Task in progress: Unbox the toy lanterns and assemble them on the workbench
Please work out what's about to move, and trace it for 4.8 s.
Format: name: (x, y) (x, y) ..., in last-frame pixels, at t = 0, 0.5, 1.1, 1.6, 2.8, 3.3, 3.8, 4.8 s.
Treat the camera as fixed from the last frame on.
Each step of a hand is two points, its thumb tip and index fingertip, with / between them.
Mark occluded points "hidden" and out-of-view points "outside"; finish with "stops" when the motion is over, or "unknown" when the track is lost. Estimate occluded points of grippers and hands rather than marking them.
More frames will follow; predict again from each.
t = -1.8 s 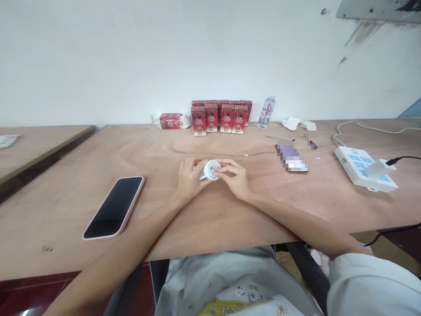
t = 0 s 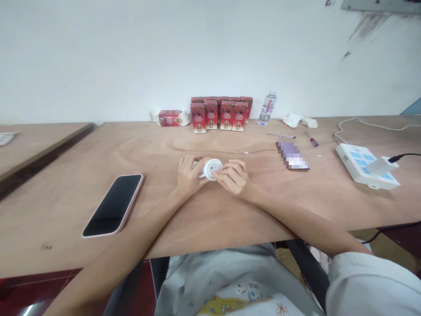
right hand: (217, 176)/(212, 179) (217, 179)/(211, 182) (217, 171)/(219, 166) (217, 172)/(217, 169) (219, 174)/(216, 177) (221, 173)/(216, 177) (221, 175)/(216, 178) (215, 172)/(218, 165)

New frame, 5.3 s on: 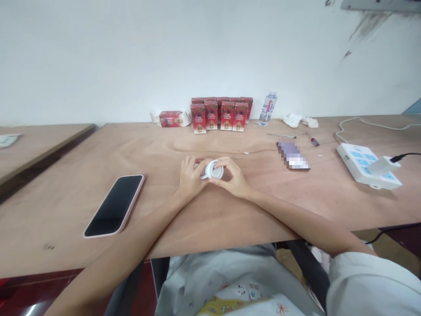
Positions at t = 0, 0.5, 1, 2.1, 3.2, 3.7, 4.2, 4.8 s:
white toy lantern: (213, 170) (213, 169) (213, 169) (212, 168) (212, 166) (197, 157) (204, 161) (210, 163)
small thin wire lantern handle: (246, 153) (246, 153) (244, 153) hidden (231, 154) (229, 158) (226, 162) (229, 162)
left hand: (216, 173)/(211, 162) (216, 171)/(211, 161) (214, 170)/(211, 161) (214, 170)/(210, 161) (214, 170)/(207, 160) (190, 152)/(184, 151) (196, 155)/(200, 156) (202, 157)/(206, 158)
right hand: (211, 181)/(215, 170) (227, 160)/(226, 154) (250, 154)/(244, 147) (223, 168)/(220, 167) (230, 155)/(231, 151) (236, 156)/(233, 156) (230, 153)/(228, 155) (233, 154)/(229, 156)

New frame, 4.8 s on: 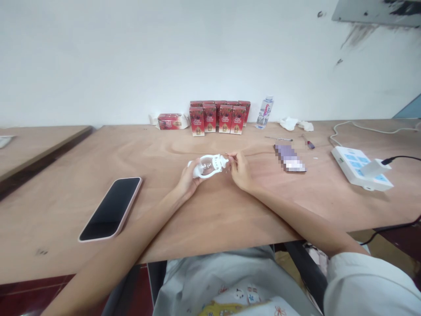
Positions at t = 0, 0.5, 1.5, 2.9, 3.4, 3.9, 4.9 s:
left hand: (200, 159)/(205, 160) (201, 161)/(207, 159) (200, 160)/(202, 162) (197, 159)/(198, 160) (193, 156)/(195, 158) (199, 166)/(211, 168) (207, 165)/(199, 162)
right hand: (231, 157)/(227, 158) (230, 160)/(225, 158) (230, 159)/(224, 159) (225, 161)/(219, 161) (221, 163)/(219, 157) (222, 167)/(217, 168) (223, 161)/(218, 159)

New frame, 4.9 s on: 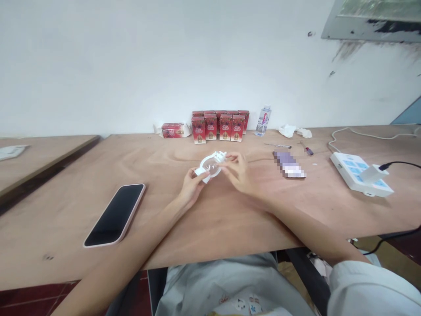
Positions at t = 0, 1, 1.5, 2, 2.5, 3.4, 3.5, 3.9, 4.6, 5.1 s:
white toy lantern: (210, 166) (211, 166) (209, 162) (214, 167) (217, 167) (242, 150) stops
red cardboard box with white flaps: (173, 130) (173, 130) (173, 130) (173, 130) (173, 130) (173, 125) (173, 125) (164, 117) (215, 163) (213, 168)
left hand: (209, 172)/(201, 169) (214, 177)/(200, 171) (210, 174)/(193, 169) (219, 179)/(207, 173) (221, 178)/(218, 170) (183, 138)/(175, 123) (182, 135)/(177, 123) (177, 121)/(168, 117) (220, 181)/(219, 160) (216, 181)/(224, 170)
right hand: (224, 167)/(219, 166) (223, 163)/(224, 168) (226, 160)/(233, 169) (220, 171)/(216, 168) (218, 178)/(220, 165) (237, 182)/(244, 168) (237, 185)/(239, 171) (230, 177)/(231, 168) (229, 173)/(227, 164) (234, 172)/(232, 159)

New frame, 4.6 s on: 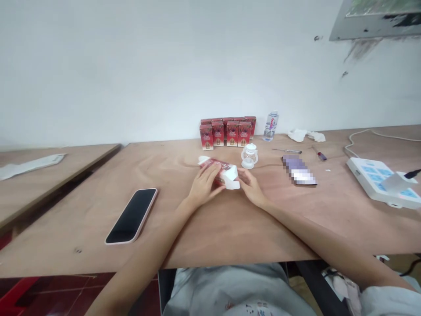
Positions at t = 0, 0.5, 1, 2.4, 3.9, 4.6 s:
red cardboard box with white flaps: (218, 171) (216, 176) (220, 178) (220, 177) (214, 179) (214, 179)
left hand: (225, 188)/(224, 167) (222, 188)/(229, 176) (223, 185)/(227, 174) (232, 193)/(229, 184) (228, 191)/(231, 179) (228, 192)/(231, 180)
right hand: (235, 180)/(233, 171) (240, 178)/(238, 165) (238, 183)/(240, 172) (236, 182)/(242, 190) (233, 187)/(238, 182) (232, 187)/(237, 183)

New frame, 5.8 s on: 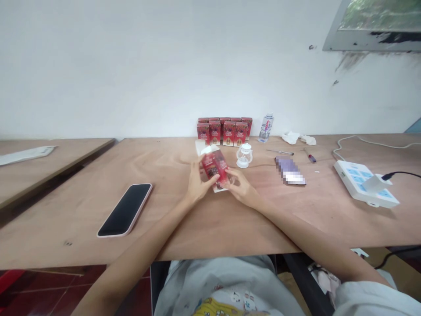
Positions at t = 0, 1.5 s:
white toy lantern: (244, 155) (224, 146)
red cardboard box with white flaps: (215, 168) (220, 177)
left hand: (218, 176)/(206, 155) (223, 185)/(207, 168)
right hand: (227, 189)/(220, 186) (220, 152)/(233, 121)

